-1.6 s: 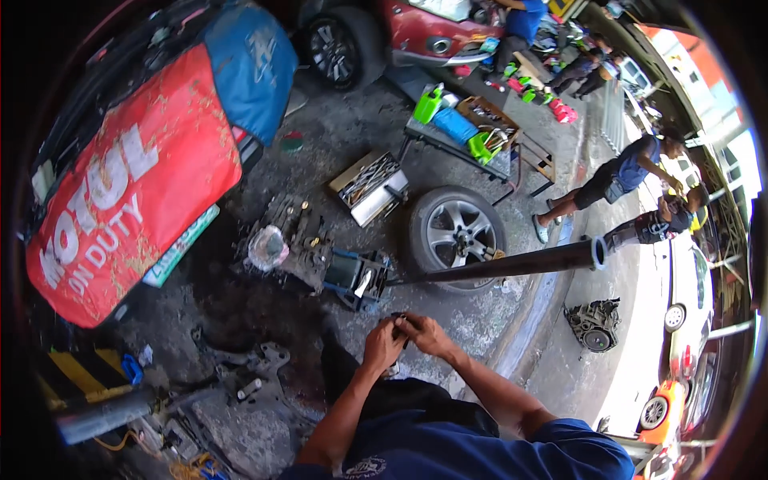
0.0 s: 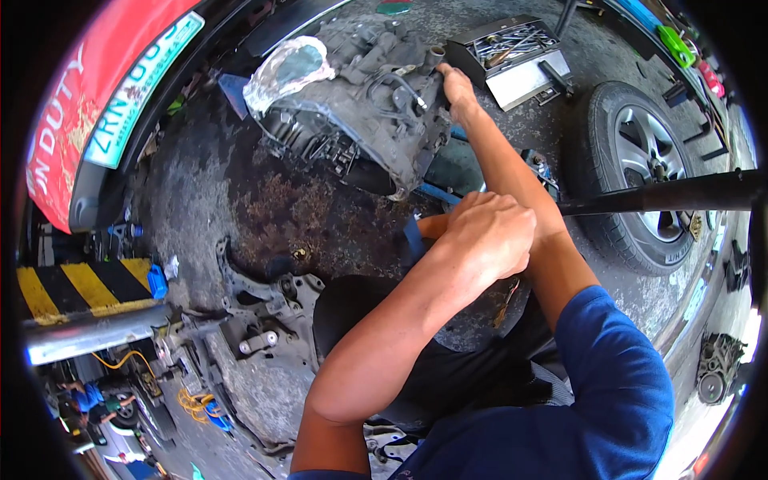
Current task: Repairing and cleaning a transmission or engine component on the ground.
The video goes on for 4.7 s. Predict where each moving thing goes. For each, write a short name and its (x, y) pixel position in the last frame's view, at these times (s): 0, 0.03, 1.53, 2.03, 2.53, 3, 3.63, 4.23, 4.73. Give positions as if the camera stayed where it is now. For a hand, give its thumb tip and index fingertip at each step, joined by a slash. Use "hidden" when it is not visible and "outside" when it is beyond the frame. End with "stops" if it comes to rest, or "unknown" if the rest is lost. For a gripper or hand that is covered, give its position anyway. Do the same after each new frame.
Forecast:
orange and blue-gray sandpaper piece: (422, 232) (425, 232) (404, 218) (452, 242) (464, 239) (441, 212) (418, 246) (421, 243) (407, 243)
left hand: (510, 238)/(504, 236) (511, 239)/(505, 238) (497, 233)/(489, 228) (506, 286)/(503, 279) (521, 282)/(518, 270) (535, 233)/(522, 219) (504, 251)/(498, 248) (507, 235)/(500, 230) (487, 225)/(483, 217)
right hand: (435, 64)/(448, 69) (435, 64)/(447, 69) (479, 92)/(477, 98) (509, 248)/(510, 250) (529, 252)/(530, 252) (530, 261)/(529, 261) (499, 149)/(493, 150) (485, 76)/(490, 70) (477, 62)/(487, 62)

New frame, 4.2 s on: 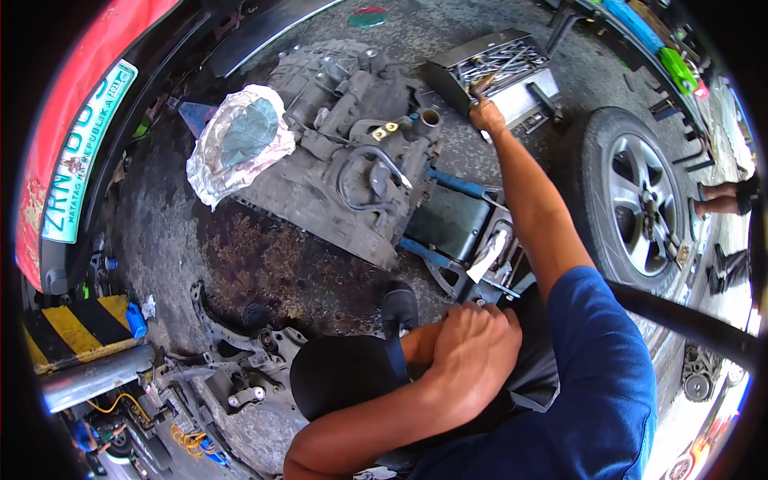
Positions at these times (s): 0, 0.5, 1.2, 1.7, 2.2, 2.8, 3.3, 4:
long flathead screwdriver with brown handle: hidden (479, 88) (501, 138) (494, 189) (541, 237) (526, 247) (520, 241) (514, 266)
orange and blue-gray sandpaper piece: (408, 348) (393, 352) (408, 346) (414, 341) (431, 328) (447, 344) (413, 326) (435, 267)
left hand: (499, 338)/(492, 331) (478, 326)/(474, 314) (494, 339)/(489, 332) (500, 349)/(487, 342) (514, 347)/(499, 337) (493, 371)/(490, 363) (449, 302)/(445, 294) (491, 266)/(475, 253)
right hand: (470, 105)/(475, 96) (461, 86)/(471, 86) (511, 151)/(499, 151) (512, 246)/(500, 236) (515, 291)/(514, 288) (509, 303)/(504, 300) (500, 299)/(493, 297) (507, 321)/(506, 310)

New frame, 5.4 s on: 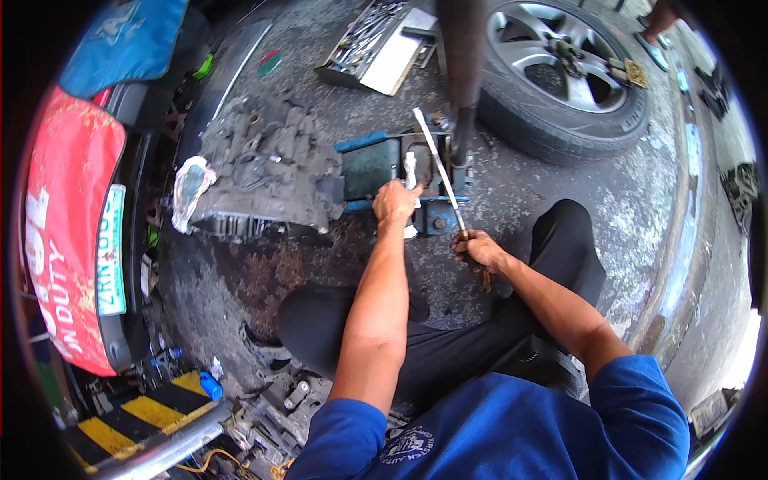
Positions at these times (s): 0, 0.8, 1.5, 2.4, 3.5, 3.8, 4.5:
white sealant tube: (410, 170) (389, 151) (389, 162) (278, 298) outside outside outside
long flathead screwdriver with brown handle: (446, 182) (442, 197) (449, 221) (460, 218) (437, 249) stops
orange and blue-gray sandpaper piece: (408, 228) (399, 198) (399, 206) (375, 357) hidden hidden hidden
short chrome socket extension: hidden hidden hidden hidden outside outside (273, 473)
left hand: (422, 188)/(401, 192) (392, 151)/(395, 153) (393, 162)/(396, 164) (265, 318)/(298, 290) outside outside outside
right hand: (455, 246)/(453, 242) (458, 239)/(463, 233) (470, 254)/(473, 249) (477, 251)/(483, 248) (463, 259)/(467, 255) (457, 259)/(468, 255) (454, 258)/(467, 253)

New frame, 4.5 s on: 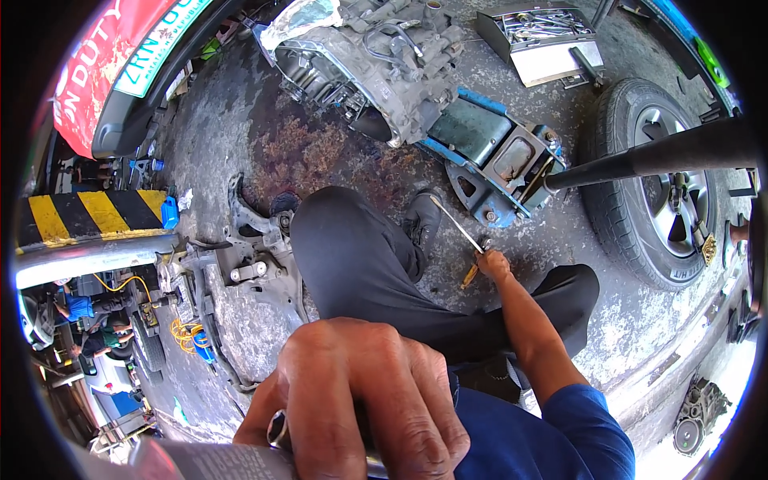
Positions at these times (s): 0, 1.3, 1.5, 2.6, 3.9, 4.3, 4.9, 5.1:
white sealant tube: (198, 463) (476, 233) (487, 254) (557, 272) (684, 431) (711, 306) (689, 237) (682, 230)
long flathead screwdriver with brown handle: (462, 229) (488, 240) (523, 247) (546, 281) outside outside (711, 311) (711, 283)
ratchet wrench with yellow handle: (475, 266) (494, 244) (525, 255) (550, 304) outside outside (687, 330) (692, 298)
orange and blue-gray sandpaper piece: hidden (448, 283) (445, 285) (509, 285) (645, 473) (699, 330) (683, 258) (677, 254)
left hand: outside (492, 271)/(496, 244) (501, 287)/(501, 267) (563, 301)/(562, 287) (689, 436)/(671, 439) (717, 320)/(704, 316) (697, 239)/(686, 236) (691, 229)/(680, 228)
right hand: (473, 251)/(485, 255) (500, 259)/(497, 248) (529, 274)/(530, 263) (545, 304)/(546, 297) outside (615, 472)/(605, 476) (711, 310)/(702, 315) (711, 279)/(703, 285)

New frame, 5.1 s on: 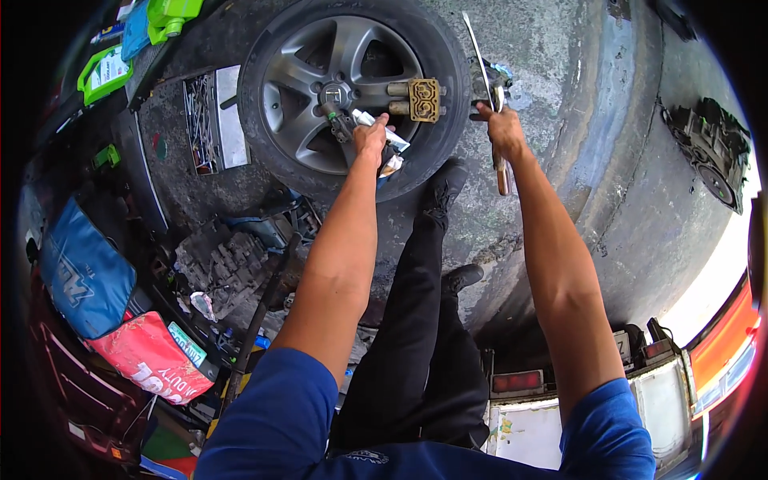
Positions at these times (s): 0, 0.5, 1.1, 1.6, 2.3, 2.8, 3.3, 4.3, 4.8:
white sealant tube: (380, 131) (386, 121) (395, 139) (513, 213) (726, 284) (750, 288) hidden hidden (731, 190)
long flathead screwdriver with brown handle: (490, 98) (455, 75) (480, 105) (605, 244) (720, 326) (744, 322) hidden hidden (743, 174)
ratchet wrench with yellow handle: (499, 118) (470, 99) (482, 139) (564, 262) (698, 326) (729, 326) (745, 307) hidden (741, 177)
brass-colored twin solenoid valve block: (420, 100) (421, 100) (437, 126) (557, 235) (719, 311) (745, 310) hidden hidden (739, 185)
orange and blue-gray sandpaper piece: (390, 164) (396, 155) (405, 183) (481, 260) (707, 299) (741, 298) (748, 296) hidden (731, 201)
left hand: (388, 113)/(385, 121) (393, 105)/(396, 111) (406, 127)/(402, 127) (524, 203)/(511, 199) (724, 282)/(719, 272) (748, 288)/(744, 281) unknown
right hand: (477, 106)/(480, 113) (445, 85)/(453, 99) (462, 119)/(461, 131) (574, 240)/(562, 238) (710, 316)/(707, 311) (737, 317)/(735, 313) (750, 301)/(748, 299) unknown

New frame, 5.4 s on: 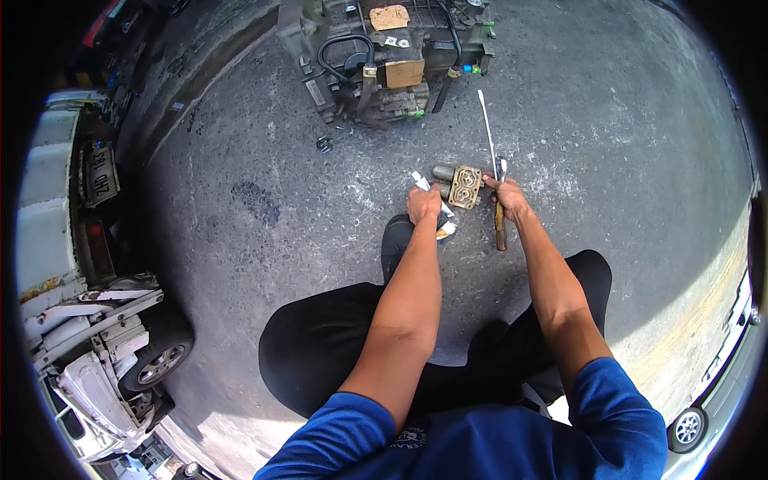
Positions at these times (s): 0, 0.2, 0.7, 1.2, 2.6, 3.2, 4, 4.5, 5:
white sealant tube: (431, 194) (427, 195) (409, 194) stops
long flathead screwdriver with brown handle: (494, 168) (492, 169) (512, 190) (517, 196) stops
orange and blue-gray sandpaper piece: (445, 228) (438, 230) (422, 228) (411, 222) (416, 256) (409, 233) (400, 250) (392, 265) (392, 265)
left hand: (436, 185)/(423, 190) (435, 187)/(423, 193) (415, 189)/(402, 196) (404, 193)/(393, 195) (436, 205)/(424, 200) (421, 247)/(415, 233) (502, 269)/(490, 242) (530, 371)/(539, 342) (517, 373)/(526, 340)
right hand: (483, 176)/(481, 175) (480, 174)/(479, 178) (511, 197)/(522, 198) (513, 218)/(517, 213) (420, 272)/(420, 229) (436, 269)/(437, 263) (466, 232)/(464, 223) (429, 72)/(429, 63) (414, 61)/(417, 52)

